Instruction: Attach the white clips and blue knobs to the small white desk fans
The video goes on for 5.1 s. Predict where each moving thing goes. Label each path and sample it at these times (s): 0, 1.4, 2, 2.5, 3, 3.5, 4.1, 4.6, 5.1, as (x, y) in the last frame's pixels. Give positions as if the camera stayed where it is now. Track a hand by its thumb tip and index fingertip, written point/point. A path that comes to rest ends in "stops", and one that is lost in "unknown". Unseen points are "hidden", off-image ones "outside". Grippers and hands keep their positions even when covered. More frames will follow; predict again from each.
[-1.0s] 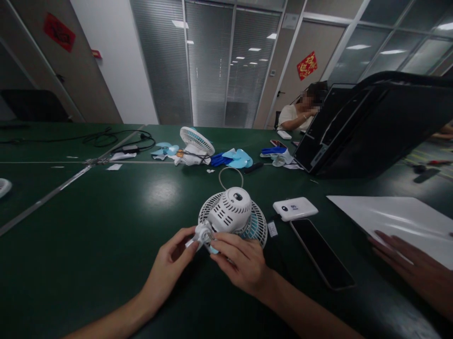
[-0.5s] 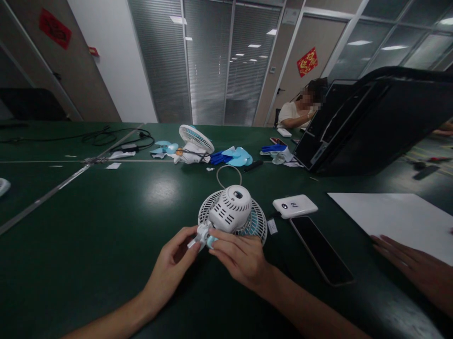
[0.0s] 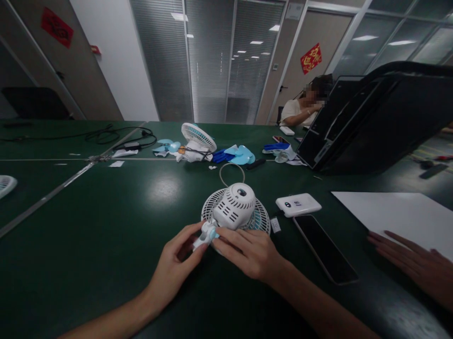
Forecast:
right hand: (225, 246)/(215, 241) (224, 248)/(215, 240) (222, 246)/(217, 237) (221, 240)/(222, 241) (220, 242)/(223, 246) (220, 243)/(222, 245) (221, 243)/(222, 245) (221, 243)/(221, 242) (223, 244)/(219, 240)

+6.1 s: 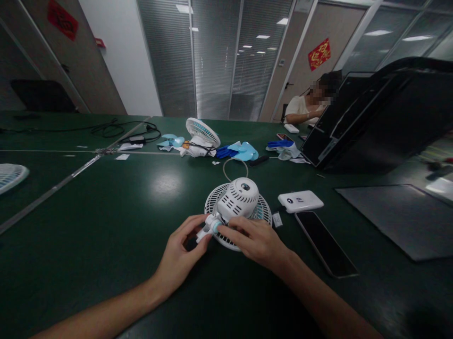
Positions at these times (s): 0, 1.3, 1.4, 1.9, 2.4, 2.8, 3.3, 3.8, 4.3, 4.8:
right hand: (230, 235)/(219, 229) (222, 238)/(218, 229) (225, 240)/(219, 229) (228, 241)/(219, 233) (226, 239)/(217, 232) (226, 244)/(217, 239) (226, 239)/(218, 234) (227, 238)/(219, 232) (228, 245)/(211, 233) (226, 238)/(216, 228)

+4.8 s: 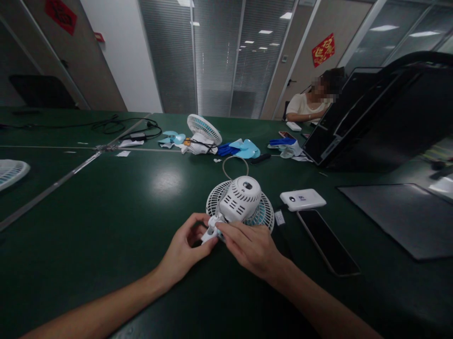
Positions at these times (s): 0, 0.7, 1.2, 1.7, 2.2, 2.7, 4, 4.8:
small white desk fan: (240, 205) (240, 205) (240, 206) (240, 206) (240, 206) (239, 206) (240, 205) (193, 188)
white plastic clip: (210, 230) (211, 230) (210, 231) (212, 231) (211, 231) (210, 232) (211, 231) (166, 197)
light blue screw knob: (221, 231) (220, 226) (219, 227) (221, 228) (221, 227) (221, 226) (222, 229) (166, 192)
left hand: (217, 240)/(212, 225) (216, 240)/(212, 225) (216, 239)/(212, 225) (216, 239)/(212, 226) (217, 239)/(212, 227) (216, 240)/(212, 227) (216, 239)/(214, 231) (167, 199)/(165, 190)
right hand: (229, 236)/(218, 226) (228, 238)/(216, 228) (234, 240)/(215, 233) (230, 241)/(215, 229) (231, 238)/(216, 228) (231, 238)/(217, 229) (230, 238)/(218, 229) (227, 246)/(216, 246)

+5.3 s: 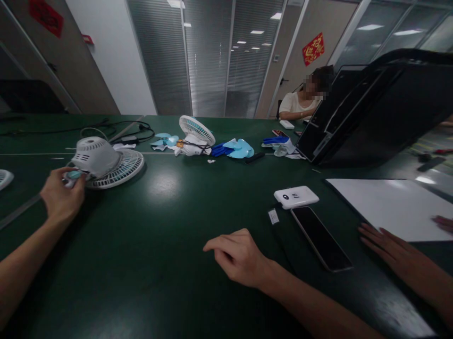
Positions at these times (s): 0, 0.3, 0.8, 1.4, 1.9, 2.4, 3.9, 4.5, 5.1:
small white desk fan: (106, 164) (105, 163) (104, 163) (105, 162) (105, 163) hidden (238, 220) stops
white plastic clip: (70, 180) (73, 178) (73, 180) (101, 191) (101, 191) (101, 191) (175, 238) (185, 231) (194, 226)
light blue screw knob: (74, 175) (79, 172) (82, 174) (153, 178) (153, 178) (153, 178) (197, 263) (207, 264) (204, 241)
left hand: (88, 177)/(73, 169) (88, 176)/(75, 167) (97, 178)/(88, 168) (108, 183)/(99, 170) (91, 177)/(85, 178) unknown
right hand: (218, 249)/(206, 250) (217, 249)/(205, 250) (218, 249)/(205, 250) (217, 248)/(205, 249) (217, 247)/(204, 248) (212, 247)/(200, 249) (198, 296)/(186, 283) (210, 267)/(203, 261) (215, 253)/(204, 248)

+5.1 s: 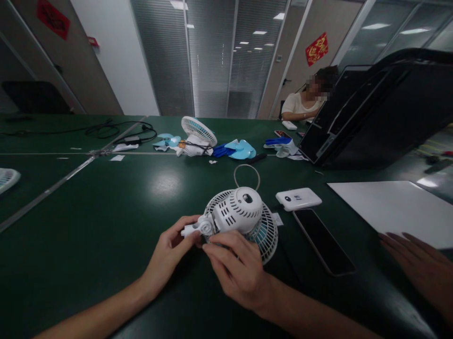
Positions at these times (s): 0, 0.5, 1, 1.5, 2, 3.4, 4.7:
small white desk fan: (240, 220) (240, 219) (240, 218) (239, 219) (241, 220) (242, 215) (226, 210)
white plastic clip: (196, 228) (196, 228) (196, 227) (195, 230) (195, 234) (191, 235) (183, 250)
light blue screw knob: (206, 243) (207, 241) (215, 233) (207, 242) (209, 241) (209, 230) (208, 238)
left hand: (200, 231)/(204, 220) (198, 234)/(204, 220) (199, 235)/(202, 214) (199, 236)/(204, 219) (199, 238)/(206, 222) (207, 237)/(210, 218) (206, 254)/(208, 230)
right hand: (216, 254)/(205, 249) (216, 251)/(206, 245) (223, 250)/(209, 243) (220, 254)/(206, 245) (220, 251)/(208, 241) (221, 243)/(210, 235) (217, 243)/(212, 237)

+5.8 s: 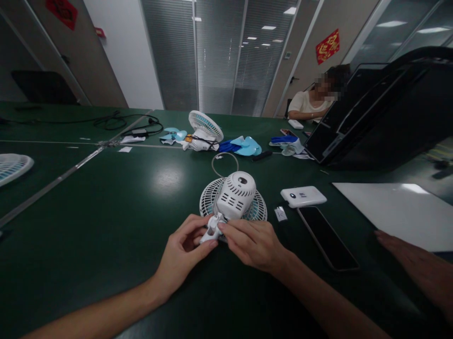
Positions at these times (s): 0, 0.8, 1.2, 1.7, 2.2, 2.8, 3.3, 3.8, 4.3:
right hand: (231, 237)/(220, 226) (234, 238)/(222, 224) (228, 236)/(219, 221) (232, 243)/(215, 232) (234, 229)/(224, 215) (233, 229)/(226, 214) (234, 229)/(224, 215) stops

